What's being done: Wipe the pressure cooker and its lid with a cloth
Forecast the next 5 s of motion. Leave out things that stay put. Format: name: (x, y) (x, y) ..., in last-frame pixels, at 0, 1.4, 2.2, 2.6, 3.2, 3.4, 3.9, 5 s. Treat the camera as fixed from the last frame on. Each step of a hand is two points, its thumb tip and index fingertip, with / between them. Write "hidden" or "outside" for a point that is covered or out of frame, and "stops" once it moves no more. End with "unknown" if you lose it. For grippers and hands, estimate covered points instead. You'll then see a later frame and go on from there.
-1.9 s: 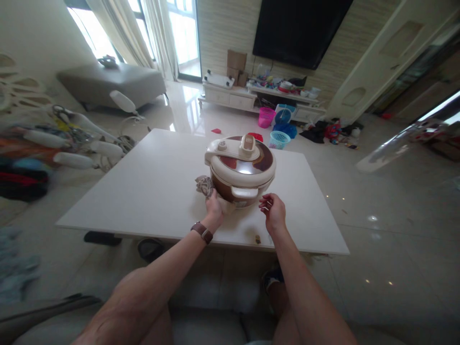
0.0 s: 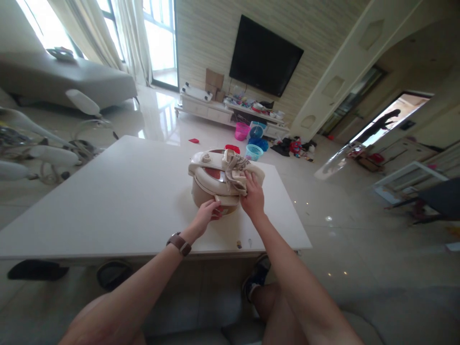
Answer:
beige patterned cloth: (240, 173) (244, 194) (238, 213) (241, 211) (238, 213) (242, 209) (244, 206) (248, 205)
left hand: (222, 201)/(220, 207) (225, 199)/(222, 206) (226, 199)/(222, 206) (225, 199)/(222, 206) (225, 199)/(222, 206) (225, 199)/(222, 206) (226, 199)/(222, 207) (233, 200)/(233, 207)
right hand: (241, 192)/(238, 174) (236, 209)/(235, 200) (236, 209)/(236, 206) (240, 206)/(240, 203) (239, 208)/(238, 205) (244, 203)/(243, 200) (236, 206)/(236, 204) (242, 204)/(244, 200)

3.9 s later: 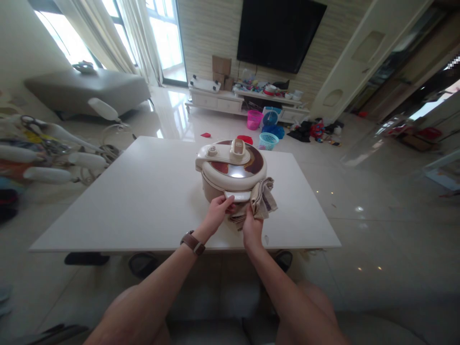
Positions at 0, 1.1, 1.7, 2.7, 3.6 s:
beige patterned cloth: (259, 201) (263, 200) (262, 202) (269, 202) (274, 198)
pressure cooker body: (229, 194) (229, 194) (227, 195) (211, 200) (213, 201)
pressure cooker lid: (233, 162) (233, 162) (233, 162) (209, 163) (209, 164)
left hand: (237, 196)/(234, 203) (245, 196)/(246, 204) (235, 199)/(237, 204) (172, 181)/(175, 184) (172, 180)/(178, 182)
right hand: (249, 202)/(250, 199) (256, 199)/(258, 194) (259, 198)/(260, 194) (273, 196)/(271, 193) (276, 193)/(277, 190)

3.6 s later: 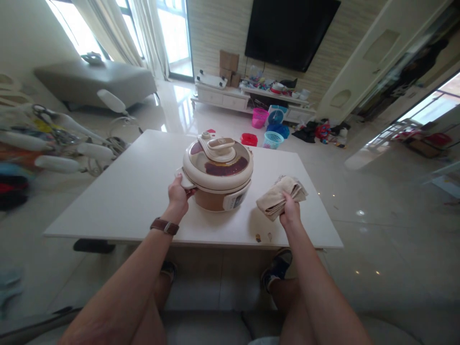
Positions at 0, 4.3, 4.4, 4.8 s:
beige patterned cloth: (280, 196) (259, 175) (253, 176) (224, 178)
pressure cooker body: (219, 196) (227, 206) stops
pressure cooker lid: (218, 159) (228, 170) stops
left hand: (181, 174)/(186, 176) (191, 177)/(187, 178) (191, 177)/(187, 178) (181, 174)/(182, 176)
right hand: (282, 191)/(283, 188) (254, 198)/(257, 177) unknown

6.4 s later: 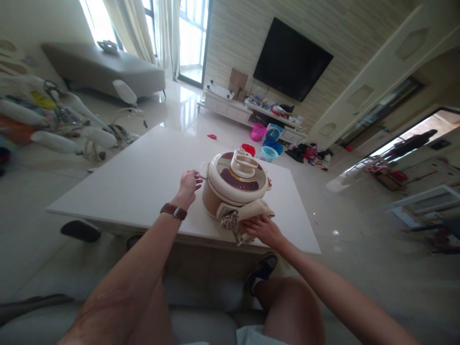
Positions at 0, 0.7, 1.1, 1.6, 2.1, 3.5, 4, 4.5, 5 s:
beige patterned cloth: (245, 218) (252, 212) (265, 190) (262, 204) (255, 215) (264, 222) stops
pressure cooker body: (226, 205) (226, 205) (229, 206) (230, 208) (229, 208) (228, 206) (228, 207) (228, 208) (210, 203)
pressure cooker lid: (239, 174) (239, 174) (239, 174) (239, 174) (239, 174) (236, 176) (237, 178) (236, 178) (218, 173)
left hand: (197, 173)/(196, 174) (204, 176)/(201, 175) (204, 175)/(202, 175) (202, 174)/(201, 175) (202, 175)/(202, 177) (204, 177)/(204, 178) (205, 174)/(203, 179) (206, 173)/(204, 177) (184, 170)/(182, 172)
right hand: (251, 231)/(241, 229) (251, 219)/(248, 209) (258, 202)/(266, 192) (254, 206)/(257, 201) (255, 211)/(255, 204) (243, 166)/(244, 158) (235, 158)/(246, 157) (234, 160)/(244, 157) (214, 152)/(226, 152)

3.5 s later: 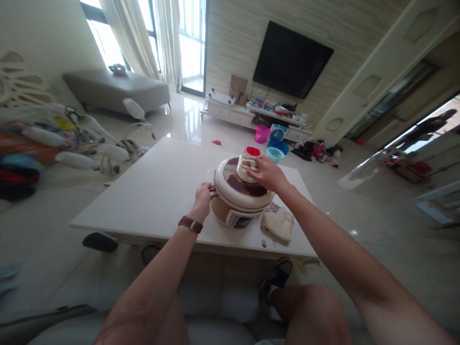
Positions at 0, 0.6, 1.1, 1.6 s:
pressure cooker body: (237, 212) (237, 213) (237, 214) (219, 209)
pressure cooker lid: (243, 181) (244, 183) (243, 182) (225, 179)
left hand: (211, 184)/(211, 185) (212, 181)/(211, 186) (213, 180)/(211, 185) (191, 178)/(190, 180)
right hand: (249, 171)/(250, 162) (240, 163)/(251, 161) (240, 165)/(250, 161) (220, 158)/(231, 158)

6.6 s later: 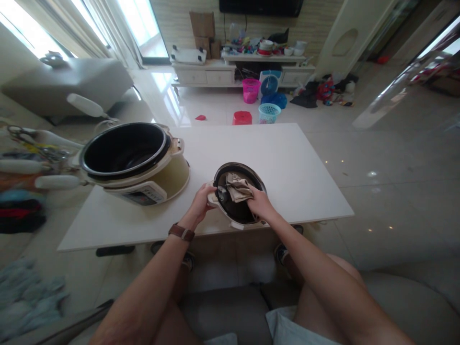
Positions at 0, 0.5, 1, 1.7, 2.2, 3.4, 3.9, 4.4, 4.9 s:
beige patterned cloth: (239, 188) (240, 188) (239, 188) (238, 192) (237, 186) (237, 192) (258, 172) (232, 182) (254, 171)
right hand: (246, 197)/(238, 186) (244, 197)/(238, 185) (244, 197)/(238, 184) (245, 204)/(235, 191) (237, 198)/(230, 185) (243, 202)/(235, 193) (253, 180)/(252, 174) (232, 191)/(227, 186) (251, 180)/(247, 173)

